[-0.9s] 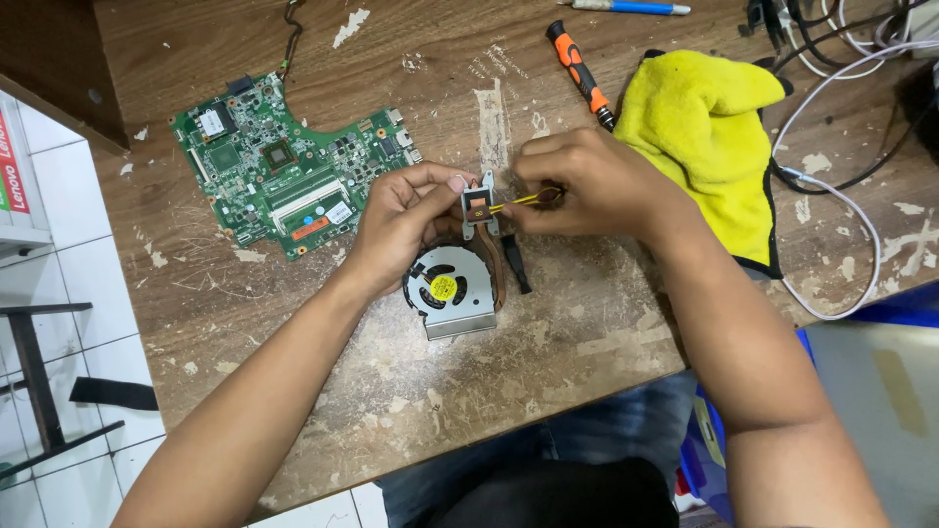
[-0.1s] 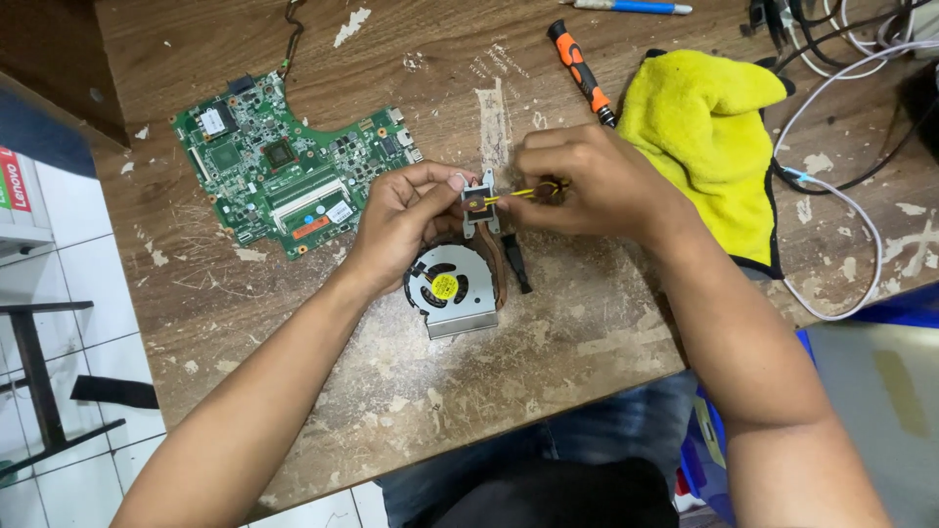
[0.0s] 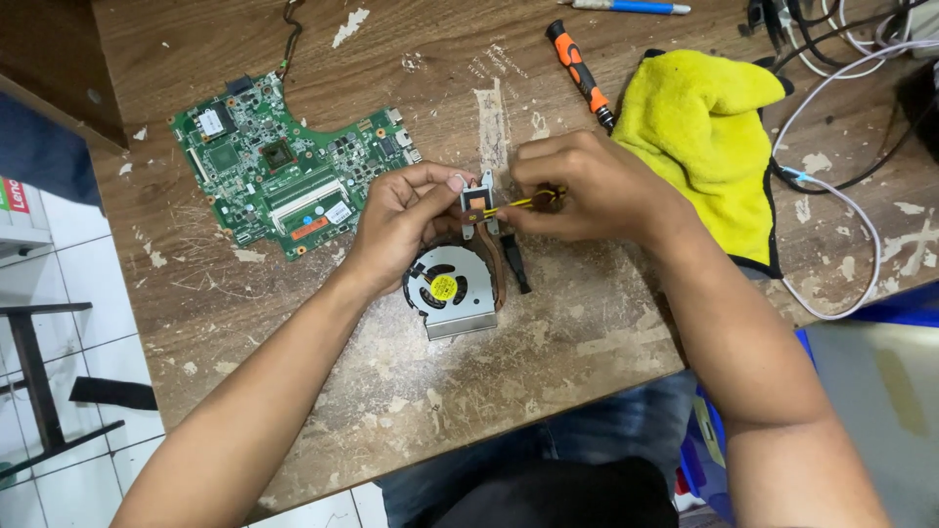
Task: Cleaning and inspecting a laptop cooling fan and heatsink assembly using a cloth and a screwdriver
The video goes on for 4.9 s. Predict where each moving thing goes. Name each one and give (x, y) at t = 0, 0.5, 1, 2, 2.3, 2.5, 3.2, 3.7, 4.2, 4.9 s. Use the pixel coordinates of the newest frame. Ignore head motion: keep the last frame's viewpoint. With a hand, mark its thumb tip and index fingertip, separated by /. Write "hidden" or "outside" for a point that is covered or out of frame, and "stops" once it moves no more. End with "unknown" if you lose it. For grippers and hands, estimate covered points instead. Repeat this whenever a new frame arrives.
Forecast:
small yellow and black screwdriver: (524, 202) (525, 201) (523, 202) (526, 191) (523, 188) (538, 187) (537, 189) (531, 193) (523, 204) (521, 190)
right hand: (504, 211)/(533, 207) (510, 211)/(545, 199) (503, 209)/(538, 207) (509, 199)/(547, 193) (502, 198)/(542, 192) (516, 198)/(559, 189) (519, 205)/(558, 192) (518, 207)/(556, 195) (505, 215)/(540, 211) (494, 196)/(531, 198)

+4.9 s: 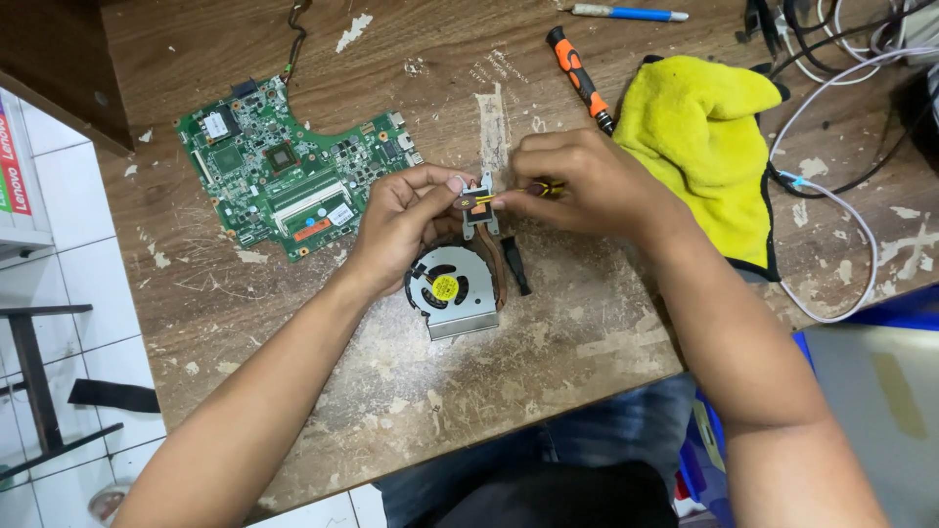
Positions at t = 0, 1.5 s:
right hand: (494, 198)/(531, 200) (506, 217)/(544, 209)

